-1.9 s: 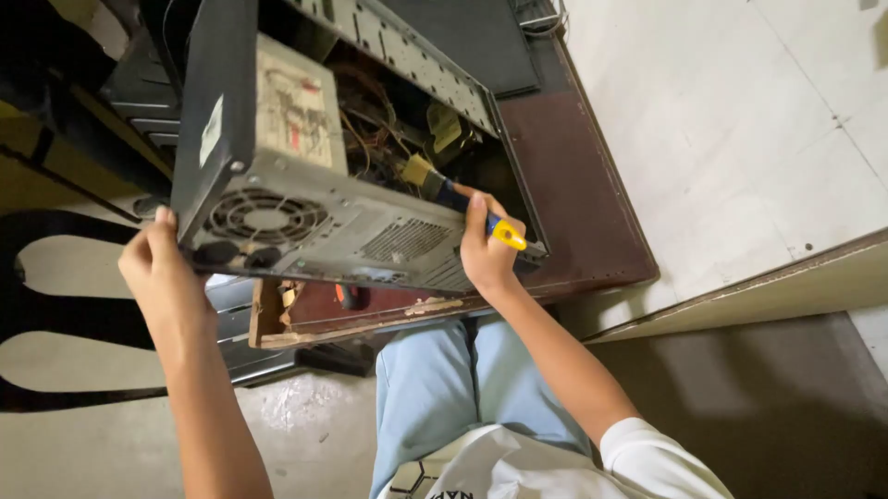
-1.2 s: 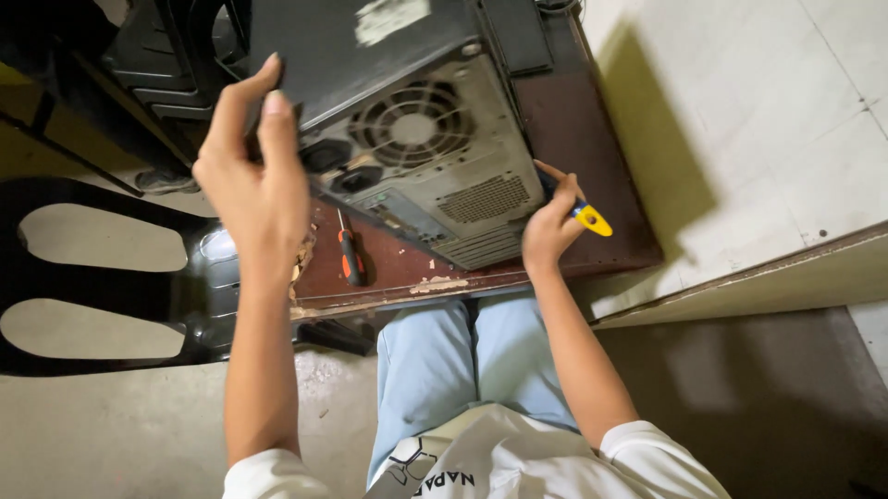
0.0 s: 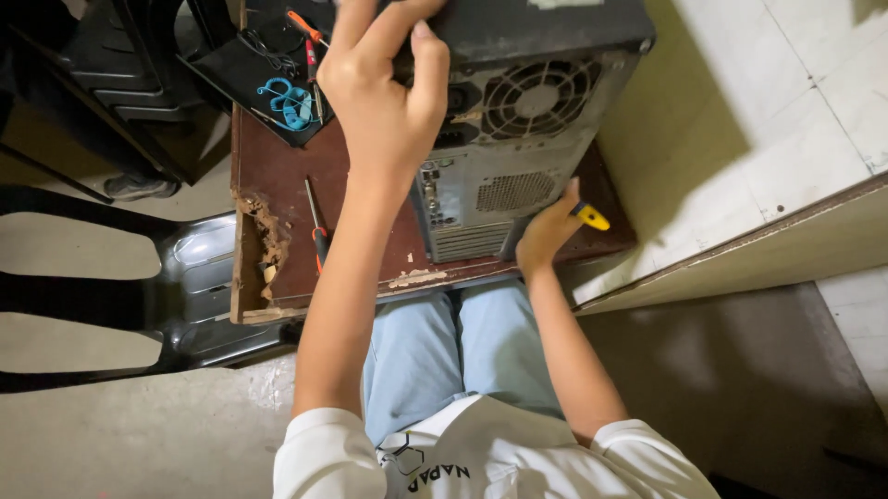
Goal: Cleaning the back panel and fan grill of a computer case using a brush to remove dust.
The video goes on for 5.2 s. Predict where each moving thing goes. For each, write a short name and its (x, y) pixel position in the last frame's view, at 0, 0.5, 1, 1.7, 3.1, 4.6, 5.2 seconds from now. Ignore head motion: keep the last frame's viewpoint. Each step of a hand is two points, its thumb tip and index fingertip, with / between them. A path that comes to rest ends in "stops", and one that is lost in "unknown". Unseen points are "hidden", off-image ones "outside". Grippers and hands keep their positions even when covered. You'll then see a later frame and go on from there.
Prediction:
black computer tower case: (506, 100) (488, 89) (468, 90) (449, 75) (451, 73) (443, 66) (441, 62)
paintbrush with blue and yellow handle: (573, 207) (567, 197) (561, 207) (510, 283) (487, 241) (495, 248) (488, 248)
left hand: (410, 24)/(441, 7) (411, 48)/(449, 36) (372, 32)/(411, 27) (290, 77)/(400, 57) (306, 75)/(397, 63) stops
right hand: (575, 183)/(563, 176) (570, 174)/(561, 181) (565, 183)/(544, 185) (528, 303)/(516, 285) (510, 273)/(496, 253) (518, 280)/(504, 254) (505, 279)/(494, 250)

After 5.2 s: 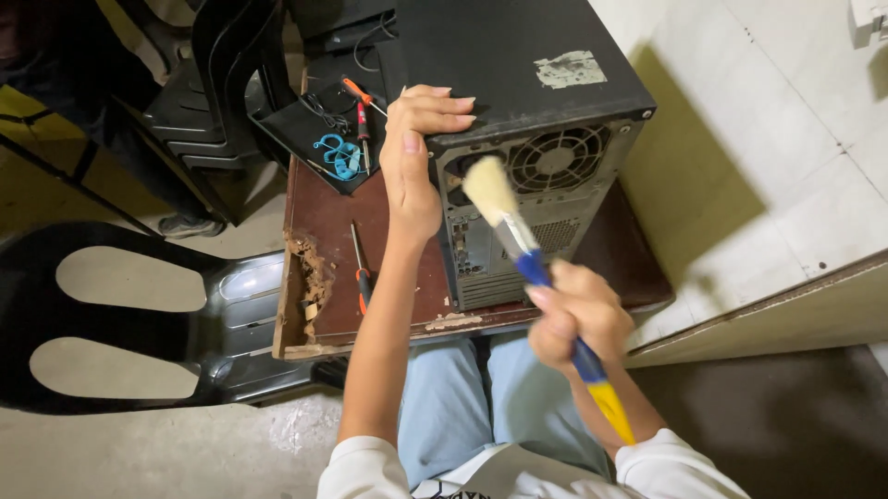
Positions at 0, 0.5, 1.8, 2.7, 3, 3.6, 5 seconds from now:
paintbrush with blue and yellow handle: (544, 287) (539, 303) (524, 299) (528, 293) (538, 287) (612, 291) (625, 298)
right hand: (561, 316)/(548, 290) (563, 318)/(546, 300) (512, 303)/(498, 292) (516, 293)/(506, 287) (528, 279)/(520, 283) (614, 321)/(587, 300) (636, 303)/(614, 325)

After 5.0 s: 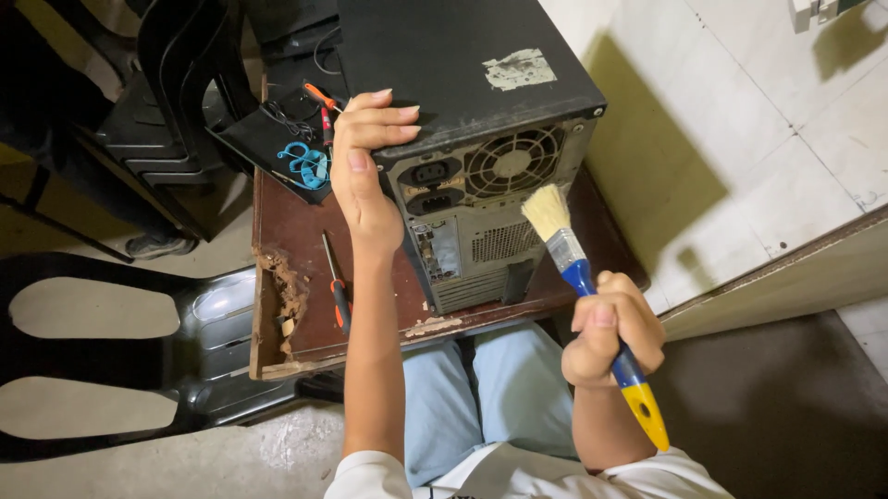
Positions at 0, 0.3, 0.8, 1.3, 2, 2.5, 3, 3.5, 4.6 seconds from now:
black computer tower case: (468, 132) (466, 118) (470, 109) (466, 104) (464, 100) (470, 97) stops
paintbrush with blue and yellow handle: (591, 302) (583, 303) (598, 327) (611, 304) (563, 271) (578, 280) (594, 273) (585, 260) (542, 307)
right hand: (602, 307)/(583, 330) (600, 316)/(567, 331) (621, 343)/(590, 353) (636, 330)/(601, 327) (573, 291)/(554, 270) (588, 310)/(571, 290) (611, 278)/(585, 272) (589, 279)/(566, 265) (562, 317)/(534, 325)

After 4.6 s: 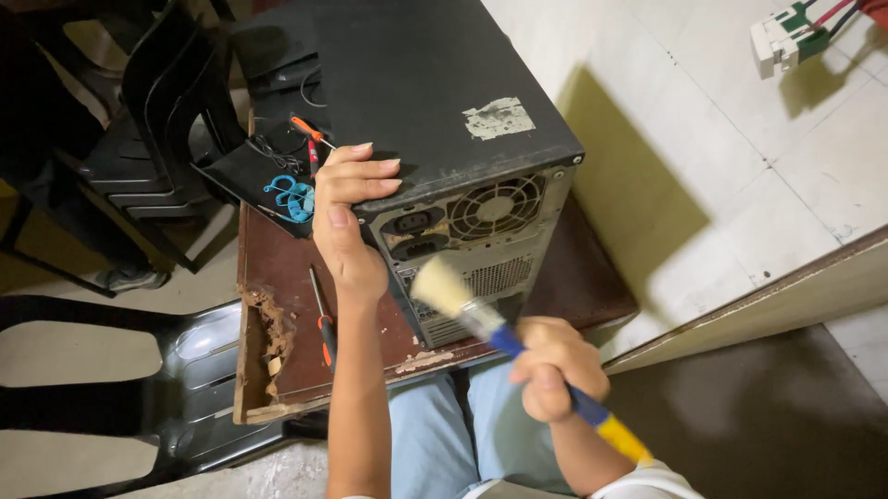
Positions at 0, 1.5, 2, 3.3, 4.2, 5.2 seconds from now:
black computer tower case: (447, 161) (435, 169) (437, 171) (433, 184) (441, 174) (442, 182)
paintbrush with blue and yellow handle: (526, 356) (554, 330) (508, 325) (599, 341) (457, 370) (470, 367)
right hand: (545, 369)/(519, 374) (553, 327)/(539, 352) (499, 334)/(494, 342) (614, 331)/(581, 352) (458, 367)/(459, 385) (474, 376)/(463, 378)

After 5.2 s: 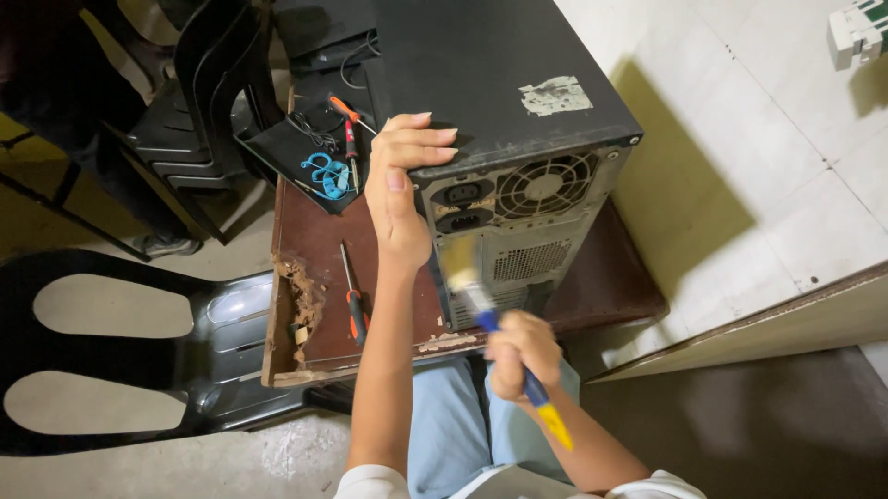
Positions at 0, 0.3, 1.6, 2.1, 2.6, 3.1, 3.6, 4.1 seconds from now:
paintbrush with blue and yellow handle: (502, 338) (515, 339) (499, 349) (504, 337) (515, 358) (487, 342) (495, 363) (499, 359)
right hand: (506, 346)/(494, 349) (518, 355)/(502, 356) (483, 351)/(484, 353) (495, 340)/(492, 347) (512, 352)/(506, 367) (481, 341)/(491, 359) (489, 367)/(491, 374) (483, 340)/(501, 367)

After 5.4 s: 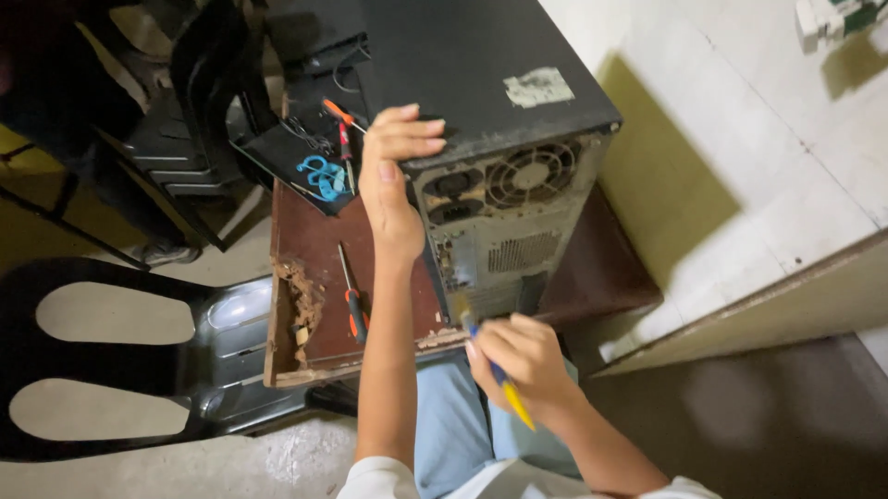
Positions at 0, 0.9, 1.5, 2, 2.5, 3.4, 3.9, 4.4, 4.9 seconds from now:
paintbrush with blue and yellow handle: (488, 355) (484, 347) (486, 334) (497, 351) (494, 352) (494, 354) (486, 348) (492, 365) (476, 345)
right hand: (472, 340)/(491, 362) (523, 368)/(497, 385) (485, 323)/(506, 363) (491, 354)/(492, 360) (482, 336)/(496, 360) (477, 345)/(496, 364) (478, 359)/(479, 356) (479, 357)/(488, 371) (474, 338)/(487, 363)

